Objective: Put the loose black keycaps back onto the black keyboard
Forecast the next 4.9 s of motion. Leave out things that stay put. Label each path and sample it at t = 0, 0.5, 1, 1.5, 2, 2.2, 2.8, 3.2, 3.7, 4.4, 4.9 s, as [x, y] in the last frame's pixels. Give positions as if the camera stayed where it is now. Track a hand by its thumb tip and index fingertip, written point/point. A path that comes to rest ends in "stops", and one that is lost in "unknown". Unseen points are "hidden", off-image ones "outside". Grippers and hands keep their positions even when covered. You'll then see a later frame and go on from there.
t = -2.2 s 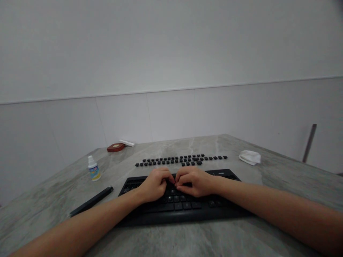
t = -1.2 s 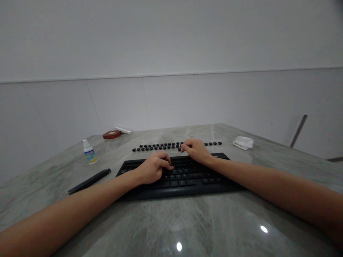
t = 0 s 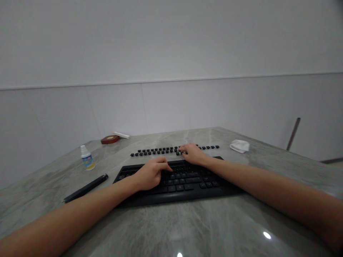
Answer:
small black keycap: [178, 153] [178, 155] [179, 157] [176, 154] [178, 166] [176, 170] [174, 172] [175, 172] [175, 171] [175, 174] hidden
left hand: [157, 172]/[172, 174] [157, 172]/[172, 173] [157, 172]/[172, 173] [157, 172]/[172, 172] [157, 173]/[173, 176] [157, 174]/[173, 175] [159, 173]/[176, 175] [159, 173]/[176, 175] [159, 174]/[177, 175] [158, 175]/[179, 177] [159, 174]/[176, 174]

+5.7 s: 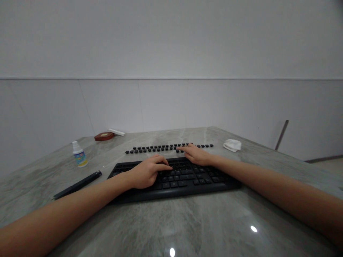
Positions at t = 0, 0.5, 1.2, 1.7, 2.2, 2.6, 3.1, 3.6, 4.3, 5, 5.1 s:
right hand: [186, 154]/[177, 149] [185, 154]/[176, 151] [182, 155]/[175, 149] [182, 156]/[175, 156] [182, 156]/[177, 156] [182, 155]/[177, 154] [182, 155]/[178, 157] [186, 153]/[180, 153] [181, 156]/[178, 156] [181, 152]/[176, 148] [179, 152]/[175, 146]

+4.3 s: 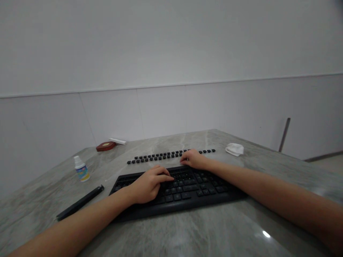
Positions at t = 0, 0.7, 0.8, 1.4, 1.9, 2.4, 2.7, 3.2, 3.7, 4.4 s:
small black keycap: [182, 163] [181, 158] [179, 156] [177, 169] [176, 173] [177, 170] [177, 172] [177, 176] [177, 177] [177, 173]
left hand: [156, 184]/[175, 182] [157, 184]/[175, 181] [157, 184]/[175, 181] [169, 181]/[174, 164] [172, 176]/[174, 174] [173, 178]/[174, 174] [171, 175]/[173, 174] [162, 179]/[174, 181] [162, 179]/[174, 182] [164, 179]/[177, 180]
right hand: [183, 163]/[180, 164] [182, 160]/[178, 155] [181, 160]/[176, 155] [180, 173]/[175, 168] [178, 173]/[178, 174] [178, 170]/[180, 171] [179, 173]/[179, 171] [179, 177]/[177, 178] [180, 178]/[174, 171] [179, 174]/[177, 173]

